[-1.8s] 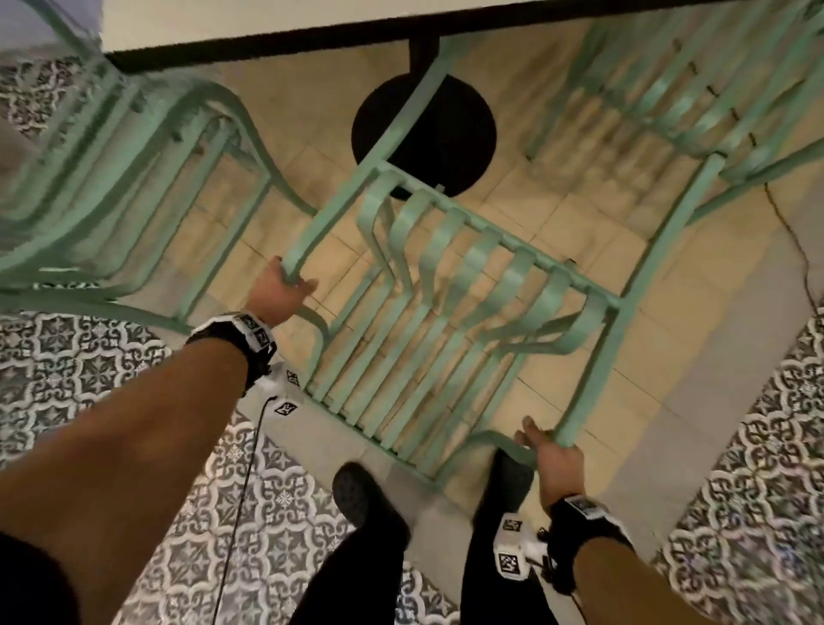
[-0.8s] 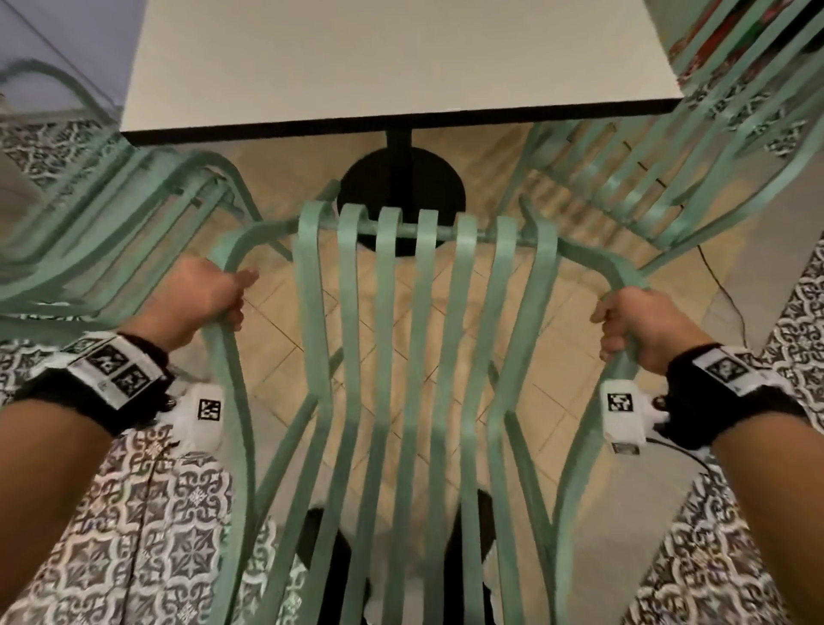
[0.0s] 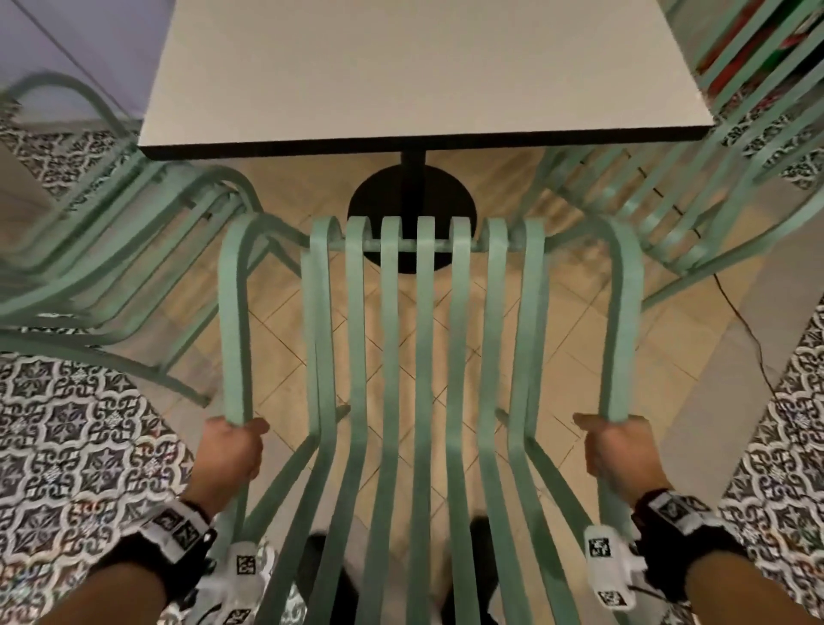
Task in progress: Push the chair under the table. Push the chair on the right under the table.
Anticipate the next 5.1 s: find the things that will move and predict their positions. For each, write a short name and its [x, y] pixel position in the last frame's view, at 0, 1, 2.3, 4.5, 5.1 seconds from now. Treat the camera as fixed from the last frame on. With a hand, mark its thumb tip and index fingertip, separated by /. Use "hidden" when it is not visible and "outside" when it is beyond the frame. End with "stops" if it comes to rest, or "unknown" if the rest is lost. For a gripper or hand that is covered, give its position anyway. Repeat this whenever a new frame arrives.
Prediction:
mint green slatted armchair: [422, 432] [432, 456] [414, 528] [394, 305] [394, 305]
left hand: [262, 432]/[262, 445] [271, 408]/[253, 423] outside/[222, 611] unknown
right hand: [580, 428]/[580, 432] [563, 386]/[576, 392] outside/[597, 599] unknown

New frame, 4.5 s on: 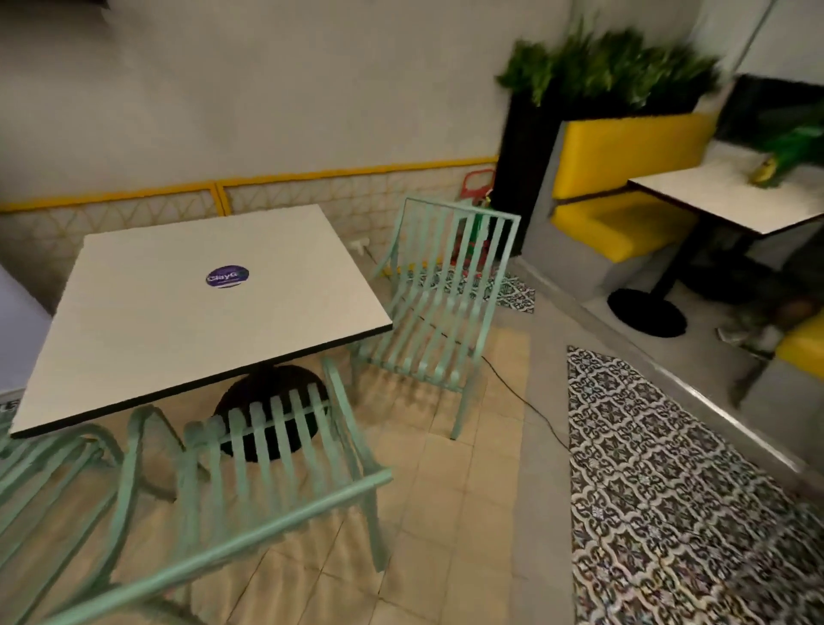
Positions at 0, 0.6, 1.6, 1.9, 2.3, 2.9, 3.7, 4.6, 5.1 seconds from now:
mint green slatted armchair: [431, 309] [431, 309] [431, 309] [435, 296] [434, 315] [435, 304] [429, 287] [431, 290] [433, 270]

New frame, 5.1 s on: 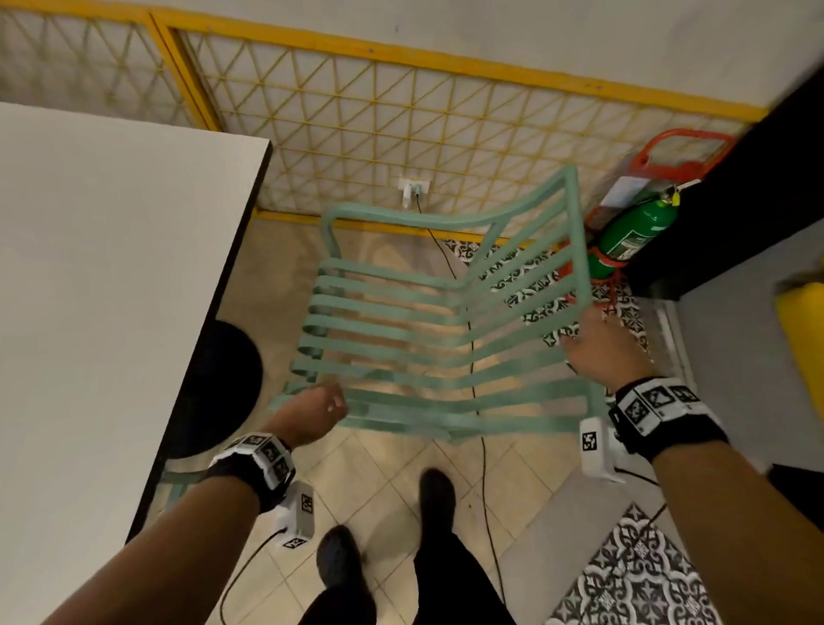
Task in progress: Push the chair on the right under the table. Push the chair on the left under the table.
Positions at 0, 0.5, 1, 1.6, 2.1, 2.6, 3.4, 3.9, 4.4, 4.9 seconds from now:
mint green slatted armchair: [457, 329] [450, 305] [450, 305] [450, 305] [450, 305] hidden hidden hidden hidden hidden

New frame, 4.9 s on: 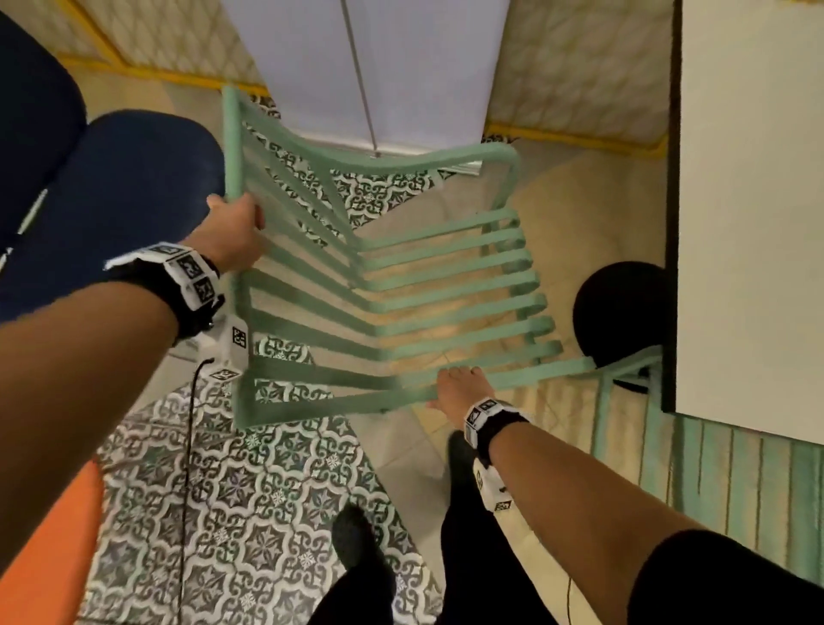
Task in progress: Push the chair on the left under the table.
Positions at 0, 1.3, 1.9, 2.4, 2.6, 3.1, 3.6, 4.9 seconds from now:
mint green slatted armchair: [367, 290] [425, 173] [423, 150] [423, 145] [423, 144] [424, 145] [474, 149] [512, 153]
left hand: [253, 239]/[255, 225] [326, 119]/[311, 127] [321, 102]/[304, 106] [324, 108]/[310, 114] [325, 106]/[310, 110] [332, 100]/[314, 111] [405, 112]/[385, 119] [452, 126]/[443, 112]
right hand: [427, 399]/[447, 374] [481, 264]/[503, 260] [493, 226]/[508, 234] [492, 239]/[511, 234] [492, 241]/[510, 236] [493, 232]/[514, 230] [553, 252]/[571, 245] [518, 245]/[532, 240]

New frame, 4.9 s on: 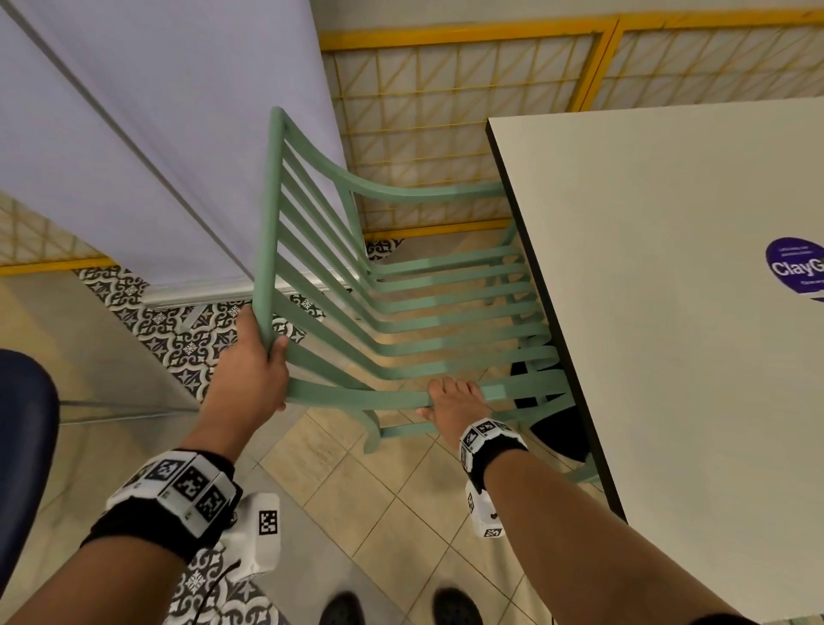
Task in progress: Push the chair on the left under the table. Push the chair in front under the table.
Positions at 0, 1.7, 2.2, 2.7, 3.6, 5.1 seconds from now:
mint green slatted armchair: [571, 475] [571, 475] [571, 475] [571, 475] outside [786, 579]
mint green slatted armchair: [380, 309] [386, 341] stops

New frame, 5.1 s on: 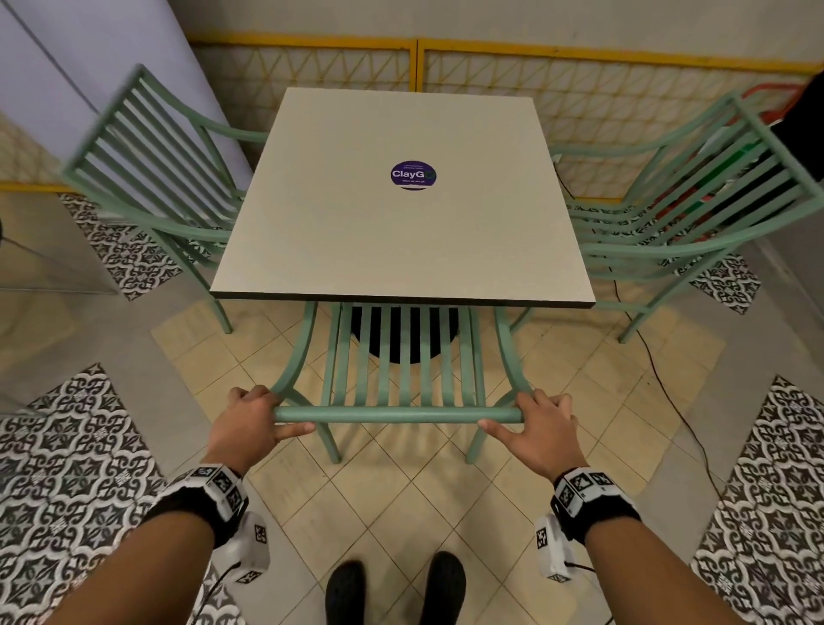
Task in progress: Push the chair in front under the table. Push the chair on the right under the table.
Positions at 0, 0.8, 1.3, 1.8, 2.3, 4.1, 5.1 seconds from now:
mint green slatted armchair: [403, 374] [406, 393] stops
mint green slatted armchair: [167, 193] [167, 193] [167, 193] hidden hidden [159, 148] hidden

